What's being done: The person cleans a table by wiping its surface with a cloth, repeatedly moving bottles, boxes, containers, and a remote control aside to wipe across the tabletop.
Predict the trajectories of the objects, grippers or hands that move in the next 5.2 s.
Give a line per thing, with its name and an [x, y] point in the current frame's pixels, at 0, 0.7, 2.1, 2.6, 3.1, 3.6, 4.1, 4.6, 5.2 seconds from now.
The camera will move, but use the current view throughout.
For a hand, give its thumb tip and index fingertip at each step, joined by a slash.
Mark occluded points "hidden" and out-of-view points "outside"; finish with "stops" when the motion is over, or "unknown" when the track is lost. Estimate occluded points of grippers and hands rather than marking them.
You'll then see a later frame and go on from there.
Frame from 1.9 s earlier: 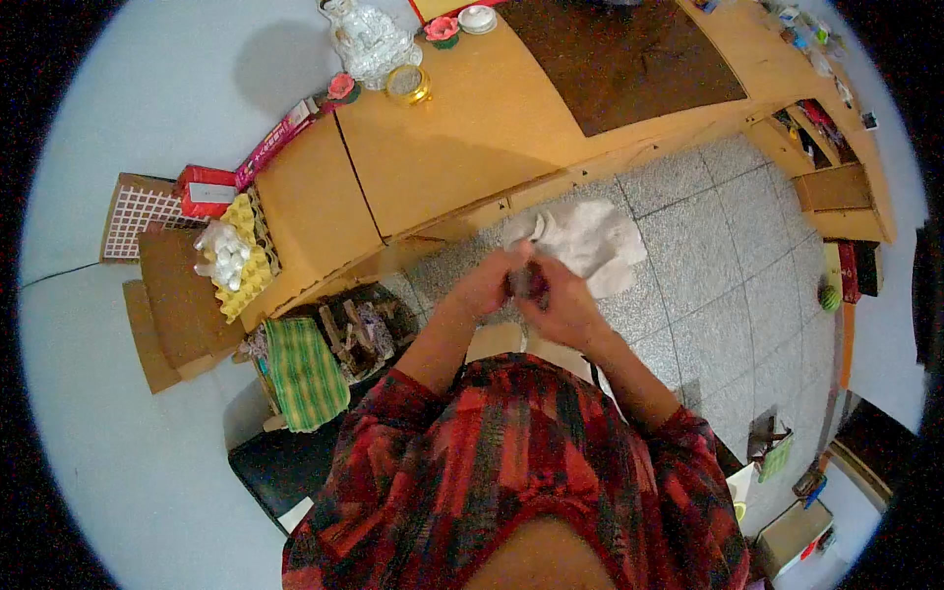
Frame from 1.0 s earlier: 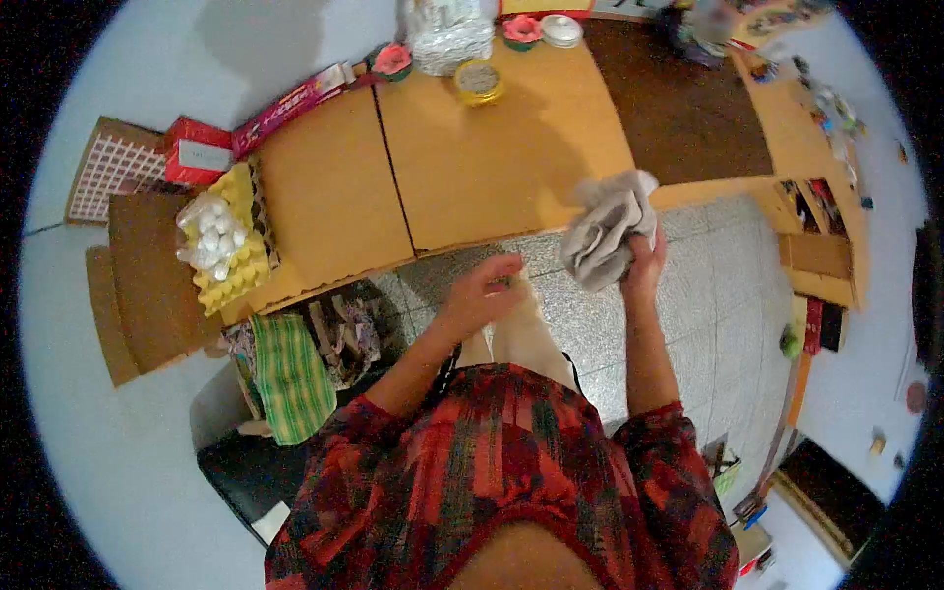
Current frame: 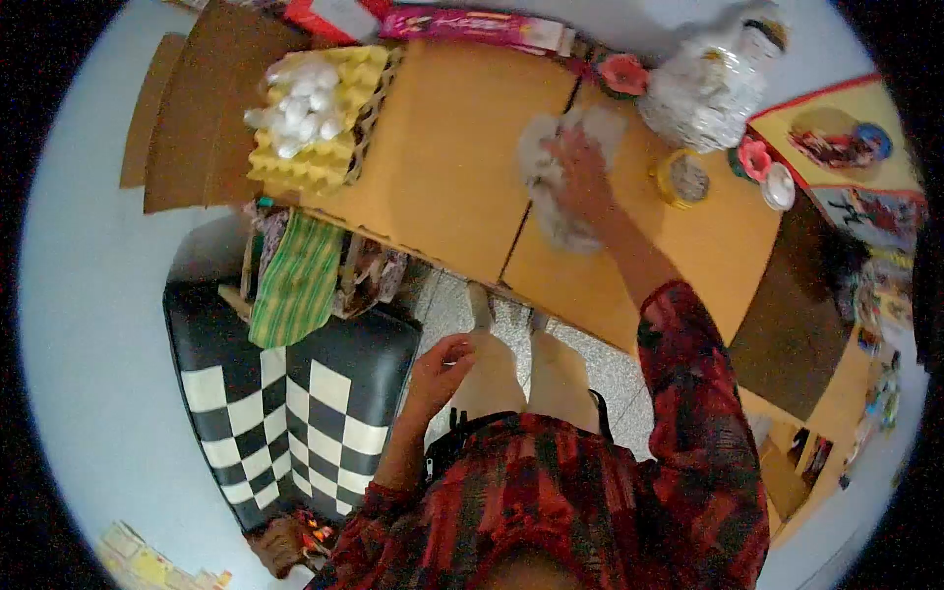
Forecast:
light grey cloth: [565, 174] [426, 219] [305, 223] [391, 248] [517, 300] [599, 401] [559, 332] [691, 404] [758, 406]
left hand: [471, 358]/[467, 338] [381, 328]/[381, 307] [311, 359]/[310, 345] [309, 356]/[308, 339] [382, 416]/[373, 398] [417, 424]/[413, 402] [451, 437]/[452, 413] [530, 459]/[537, 437] [676, 484]/[683, 466]
right hand: [548, 180]/[547, 143] [409, 263]/[397, 221] [322, 247]/[293, 232] [404, 283]/[385, 259] [522, 328]/[505, 317] [600, 401]/[603, 384] [599, 348]/[588, 324] [708, 416]/[708, 397] [772, 411]/[770, 408]

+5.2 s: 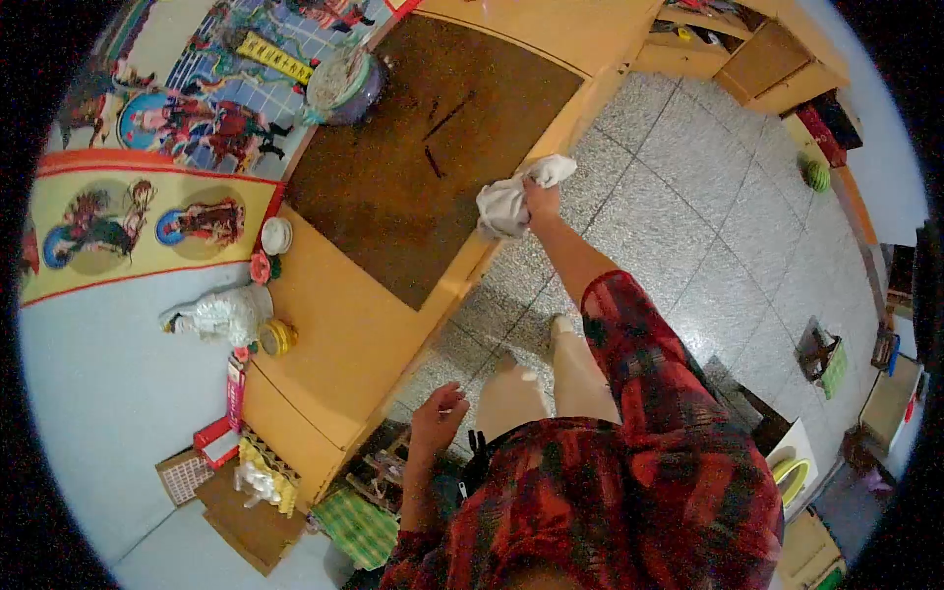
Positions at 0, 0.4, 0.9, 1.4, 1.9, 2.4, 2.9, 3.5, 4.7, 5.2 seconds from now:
light grey cloth: [516, 199] [569, 126] [490, 68] [437, 28] [536, 11] outside outside outside outside outside
left hand: [464, 404]/[456, 386] [462, 294]/[455, 276] [457, 216]/[452, 205] [507, 116]/[491, 111] outside outside outside outside outside outside
right hand: [523, 175]/[534, 169] [572, 109]/[591, 107] [484, 101]/[472, 64] [445, 53]/[426, 33] [552, 34]/[529, 7] [482, 5]/outside [512, 7]/outside outside outside outside

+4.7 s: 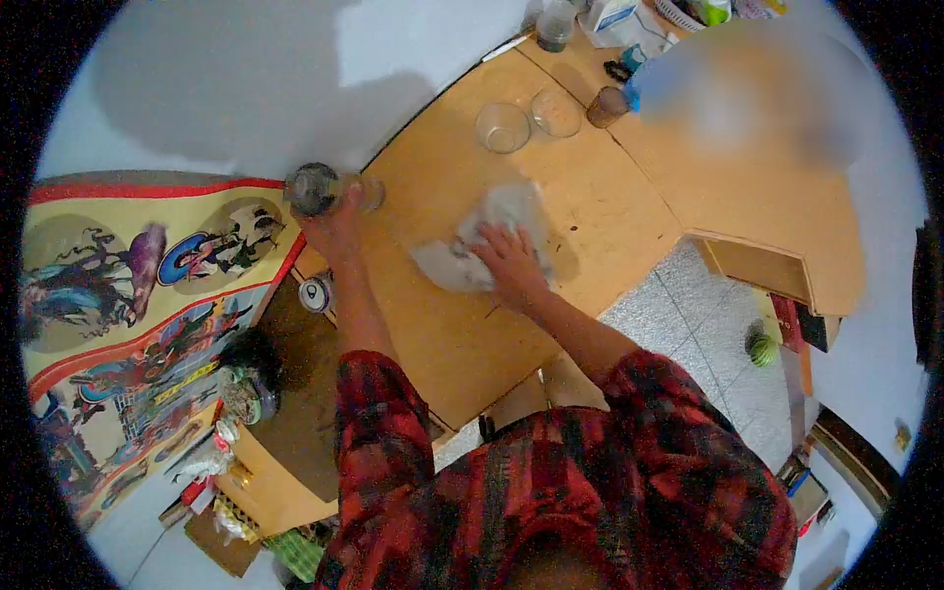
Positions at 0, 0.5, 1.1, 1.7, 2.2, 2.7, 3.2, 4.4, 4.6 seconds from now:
light grey cloth: [487, 243] [597, 220] [590, 201] [509, 119] [531, 132] [687, 196] stops
pair of clear glass bowls: [528, 121] [528, 121] [524, 128] [434, 216] [438, 207] [474, 163] [468, 155] [495, 141] [501, 137]
left hand: [349, 179]/[307, 179] [396, 209]/[375, 201] [539, 126]/[511, 125] [437, 214]/[419, 224] [444, 205]/[427, 211] [478, 163]/[460, 167] [482, 152]/[454, 153] [501, 131]/[480, 135] [506, 131]/[480, 140]
right hand: [489, 287]/[475, 247] [576, 252]/[591, 213] [580, 246]/[578, 202] [492, 157]/[489, 113] [529, 176]/[523, 134] [675, 228]/[691, 193] [655, 222]/[683, 188] [667, 229]/[683, 191] [669, 230]/[682, 191]

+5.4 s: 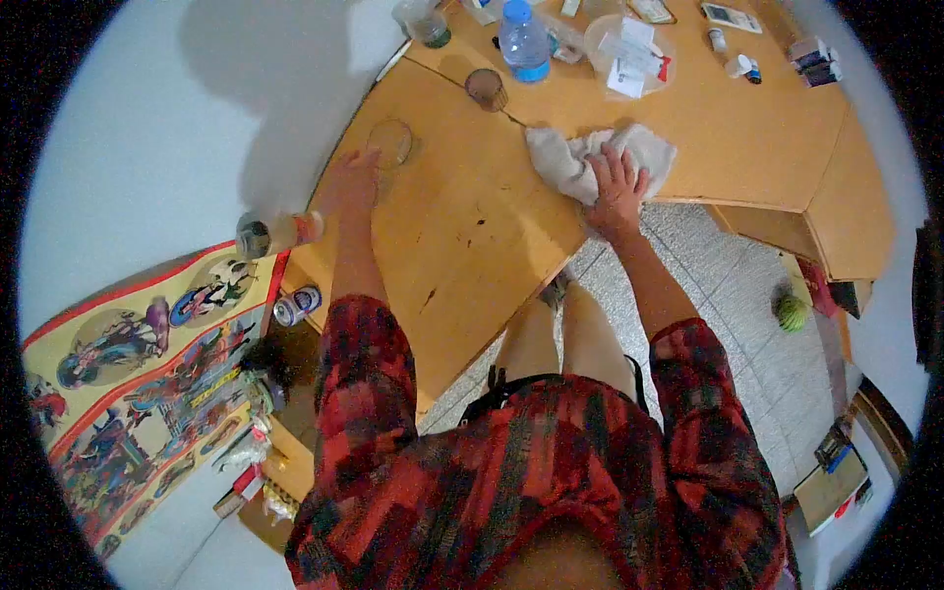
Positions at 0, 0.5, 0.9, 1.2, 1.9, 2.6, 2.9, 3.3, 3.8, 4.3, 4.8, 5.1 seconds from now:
light grey cloth: [600, 162] [602, 160] [616, 148] [732, 144] [810, 151] [863, 252] [879, 242] [868, 183] [797, 142] [818, 146] stops
left hand: [374, 153]/[357, 151] [491, 101]/[469, 74] [575, 162]/[568, 153] [651, 210]/[641, 202] [744, 190]/[734, 182] [785, 174]/[784, 145] [762, 175]/[770, 142] [780, 176]/[789, 146] [791, 146]/[782, 135] [842, 100]/[822, 38] [833, 83]/[814, 33] [817, 72]/[803, 27]
right hand: [574, 204]/[593, 158] [582, 205]/[590, 158] [612, 190]/[615, 146] [729, 171]/[740, 136] [796, 153]/[812, 137] [864, 240]/[874, 247] [877, 231]/[886, 242] [860, 172]/[871, 171] [800, 158]/[803, 133] [851, 67]/[847, 63] [858, 82]/[860, 77] [844, 98]/[847, 85]

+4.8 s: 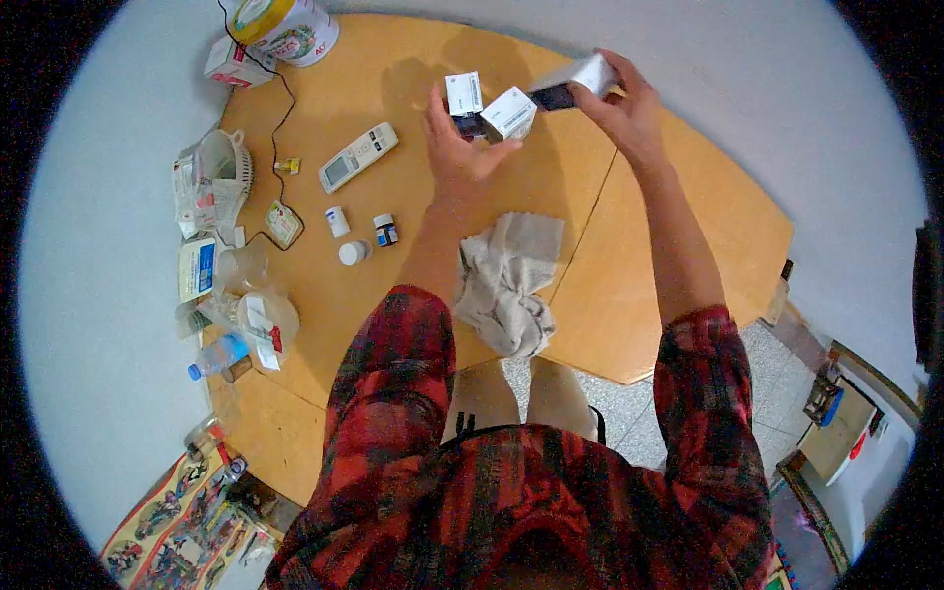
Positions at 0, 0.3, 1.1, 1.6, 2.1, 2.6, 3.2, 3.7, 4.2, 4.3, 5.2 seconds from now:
three white and dark cartons: [509, 106] [507, 118] [560, 154] [811, 249] [801, 238] [781, 229] stops
three small pill bottles: [358, 235] [358, 235] [358, 235] [358, 235] [358, 235] [358, 235] [358, 235] [359, 246] [345, 275] [348, 273] [364, 267]
left hand: [514, 141]/[437, 85] [477, 148]/[435, 76] [531, 171]/[546, 127] [781, 247]/[800, 215] [771, 239]/[789, 196] [636, 357]/[630, 334] [382, 414]/[383, 402] [323, 237]/[316, 231] [340, 293]/[325, 270] [350, 291]/[334, 266] [360, 296]/[340, 260]
right hand: [573, 89]/[597, 59] [534, 162]/[558, 111] [581, 193]/[601, 153] [795, 263]/[813, 239] [788, 244]/[809, 225] [741, 314]/[751, 297] [451, 335]/[449, 315] [371, 237]/[385, 210] [364, 282]/[338, 252] [365, 284]/[339, 252] [365, 281]/[360, 237]

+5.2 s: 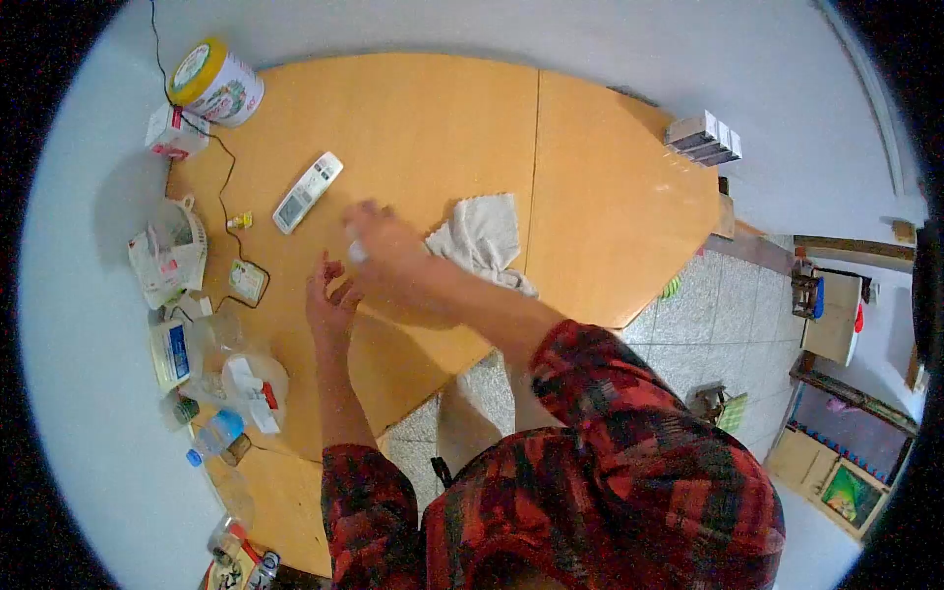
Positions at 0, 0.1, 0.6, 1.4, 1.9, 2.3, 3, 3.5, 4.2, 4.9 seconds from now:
three small pill bottles: [358, 249] [439, 168] [647, 121] stops
left hand: [356, 287]/[330, 255] [369, 287]/[353, 254] [453, 321]/[446, 290] [399, 399]/[385, 376] [395, 436]/[387, 418] [435, 473]/[427, 458] [531, 464]/[523, 448] [435, 437]/[423, 419] [360, 451]/[340, 442] [354, 451]/[342, 445]
right hand: [361, 265]/[350, 221] [433, 193]/[434, 144] [631, 123]/[647, 106] [655, 159]/[682, 138] [553, 341]/[567, 301] [574, 366]/[587, 340] [633, 436]/[631, 429] [576, 403]/[579, 394] [361, 276]/[356, 261] [346, 210]/[323, 181]

